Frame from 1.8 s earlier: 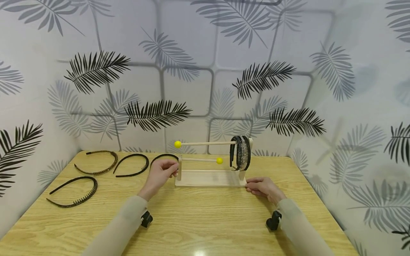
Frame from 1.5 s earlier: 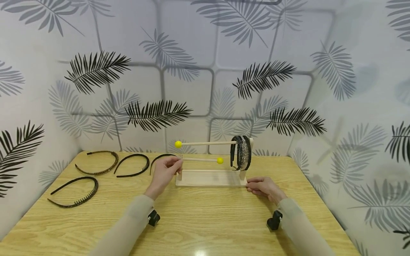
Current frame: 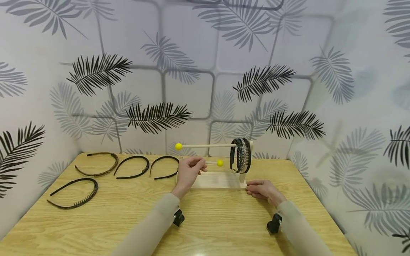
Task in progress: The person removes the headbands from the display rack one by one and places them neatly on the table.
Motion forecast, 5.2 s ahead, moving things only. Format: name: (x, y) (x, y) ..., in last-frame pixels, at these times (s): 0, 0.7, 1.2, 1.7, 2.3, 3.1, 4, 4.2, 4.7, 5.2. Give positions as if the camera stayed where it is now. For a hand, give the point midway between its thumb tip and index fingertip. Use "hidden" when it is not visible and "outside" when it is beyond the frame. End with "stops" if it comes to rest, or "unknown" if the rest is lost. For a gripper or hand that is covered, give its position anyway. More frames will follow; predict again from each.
black toothed headband: (237, 155) (237, 155) (237, 155) (238, 154) (237, 153) (230, 153) (221, 155) (219, 155) (211, 155) (201, 155)
left hand: (207, 157) (223, 162) (231, 162) (238, 158) (241, 158) (233, 157) (223, 158) (221, 158) (214, 156) (206, 156)

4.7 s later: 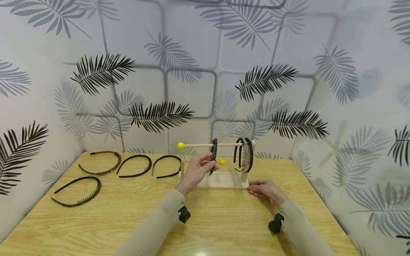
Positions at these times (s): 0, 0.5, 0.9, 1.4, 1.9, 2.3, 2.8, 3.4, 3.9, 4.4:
black toothed headband: (213, 154) (203, 154) (197, 154) (190, 154) (184, 152) (179, 151) (172, 150) (165, 157) (159, 163) (153, 169)
left hand: (216, 156) (208, 155) (202, 155) (193, 153) (186, 150) (183, 150) (178, 152) (172, 160) (168, 165) (161, 171)

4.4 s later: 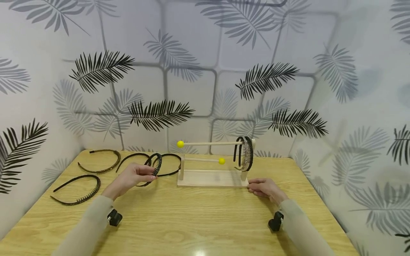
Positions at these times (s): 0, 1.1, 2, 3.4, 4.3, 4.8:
black toothed headband: (152, 168) (144, 183) (132, 188) (128, 190) stops
left hand: (161, 170) (148, 188) (135, 194) (141, 185) (159, 177) (171, 168)

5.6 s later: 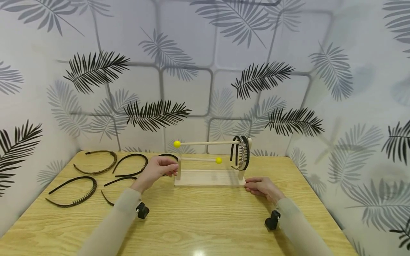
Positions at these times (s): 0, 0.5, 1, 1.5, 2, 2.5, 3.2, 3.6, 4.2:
left hand: (182, 162) (188, 160) (197, 159) (207, 157) (216, 157) (227, 156) (240, 156) (241, 157) (235, 155)

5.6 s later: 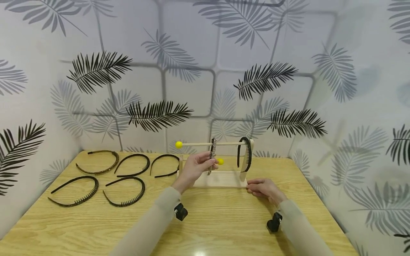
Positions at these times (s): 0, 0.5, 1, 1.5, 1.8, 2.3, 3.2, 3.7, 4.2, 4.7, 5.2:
black headband with silvery teeth: (212, 154) (202, 154) (194, 154) (186, 153) (183, 153) (174, 150) (163, 161) (165, 173) (168, 188) (166, 196) (164, 202)
left hand: (216, 155) (207, 153) (197, 152) (188, 150) (185, 150) (181, 151) (170, 166) (169, 179) (166, 194) (163, 203) (165, 203)

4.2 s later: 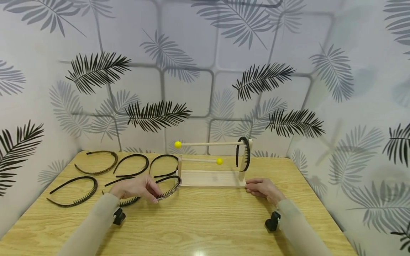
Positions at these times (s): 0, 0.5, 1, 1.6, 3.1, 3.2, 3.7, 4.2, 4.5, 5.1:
black headband with silvery teeth: (167, 188) (165, 196) (163, 202) stops
left hand: (165, 194) (162, 203) (164, 203) (169, 194) (193, 169) (194, 169) (203, 167) (209, 161) (215, 160) (227, 162)

